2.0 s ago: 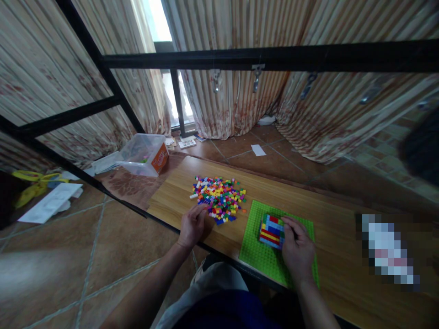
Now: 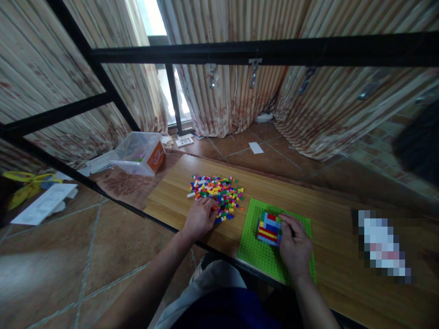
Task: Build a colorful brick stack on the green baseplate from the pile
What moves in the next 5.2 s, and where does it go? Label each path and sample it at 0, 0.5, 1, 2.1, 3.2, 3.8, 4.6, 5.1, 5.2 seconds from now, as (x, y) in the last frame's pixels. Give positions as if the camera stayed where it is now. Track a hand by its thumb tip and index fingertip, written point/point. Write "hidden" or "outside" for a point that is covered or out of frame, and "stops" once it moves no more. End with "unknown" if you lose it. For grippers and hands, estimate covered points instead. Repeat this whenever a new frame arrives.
left hand: (216, 210)/(218, 210) (213, 203)/(216, 198) (203, 190)/(207, 191) (206, 192)/(209, 192) (212, 197)/(212, 194) (210, 192)/(211, 190) stops

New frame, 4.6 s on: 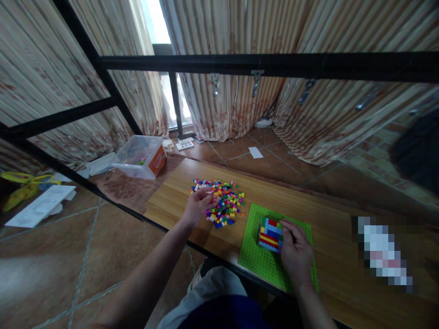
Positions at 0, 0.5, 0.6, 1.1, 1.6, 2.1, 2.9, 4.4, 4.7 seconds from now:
left hand: (216, 196)/(213, 190) (215, 196)/(214, 192) (215, 196)/(214, 192) (207, 197)/(214, 190) (212, 189)/(215, 184) (214, 189)/(217, 188) (214, 191)/(216, 190) (208, 184)/(218, 189) (214, 194)/(217, 190)

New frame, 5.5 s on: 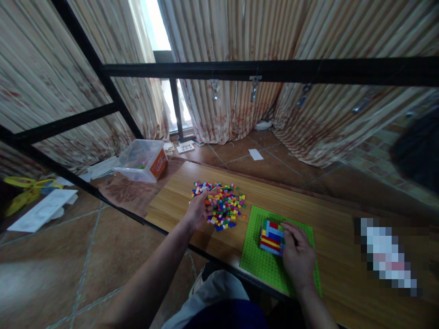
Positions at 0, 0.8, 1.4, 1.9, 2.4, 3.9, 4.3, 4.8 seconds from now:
long white brick: (191, 202) hidden hidden hidden (193, 202) (252, 221) (255, 218) (267, 220)
left hand: (210, 189)/(216, 194) (212, 198)/(212, 194) (211, 185)/(215, 193) (199, 188)/(201, 187) (194, 207)/(193, 199) (252, 224)/(250, 225) (253, 222)/(254, 218) (262, 222)/(267, 220)

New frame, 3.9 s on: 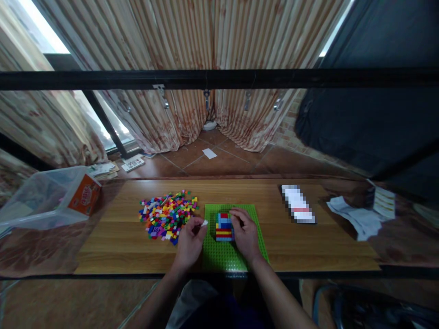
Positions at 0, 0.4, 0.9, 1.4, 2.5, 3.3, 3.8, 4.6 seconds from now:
long white brick: (204, 223) (206, 219) (217, 216) (221, 213) (219, 215) stops
left hand: (206, 225)/(206, 226) (207, 222)/(208, 219) (215, 219)/(219, 216) (217, 215)/(226, 212) (211, 217)/(219, 210) (219, 215)/(219, 213) (218, 216)/(221, 215) (218, 217)/(221, 217)
right hand: (234, 217)/(229, 214) (235, 217)/(229, 214) (235, 217)/(229, 214) (234, 216)/(229, 213) (228, 220)/(223, 214) stops

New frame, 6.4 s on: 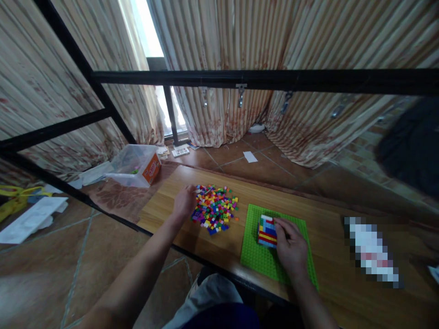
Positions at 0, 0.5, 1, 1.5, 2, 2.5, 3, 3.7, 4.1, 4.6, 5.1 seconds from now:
long white brick: hidden (191, 187) (204, 195) (240, 238) (237, 238) stops
small yellow brick: hidden hidden hidden hidden hidden hidden (227, 220) (240, 223) (278, 219) (274, 220) (272, 219)
left hand: (195, 193)/(198, 192) (197, 194)/(200, 192) (206, 195)/(209, 195) (239, 241)/(241, 242) (232, 243)/(239, 236) (206, 230)/(211, 228) (197, 219)/(202, 217) stops
right hand: (278, 225)/(273, 221) (279, 225)/(273, 220) (288, 225)/(279, 219) (293, 225)/(282, 220) (296, 227)/(286, 221) (262, 228)/(257, 223) (229, 222)/(224, 222) (243, 225)/(238, 223) (283, 220)/(278, 218) (276, 220)/(271, 219) (275, 220)/(271, 220)

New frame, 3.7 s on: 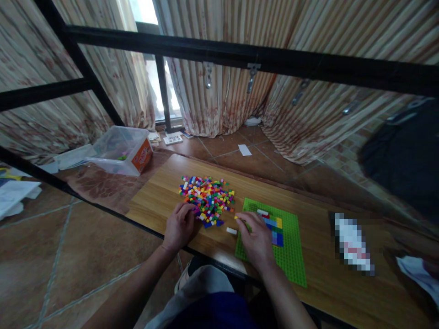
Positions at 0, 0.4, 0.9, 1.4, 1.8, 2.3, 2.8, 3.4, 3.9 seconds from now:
small yellow brick: (236, 218) (273, 213) stops
right hand: (240, 219)/(234, 217) (278, 215)/(273, 213) (271, 215)/(266, 213) (270, 215)/(265, 215) (270, 216)/(265, 215) (269, 215)/(265, 215) (271, 216)/(268, 207) (249, 235)/(244, 232) (231, 231)/(228, 236)

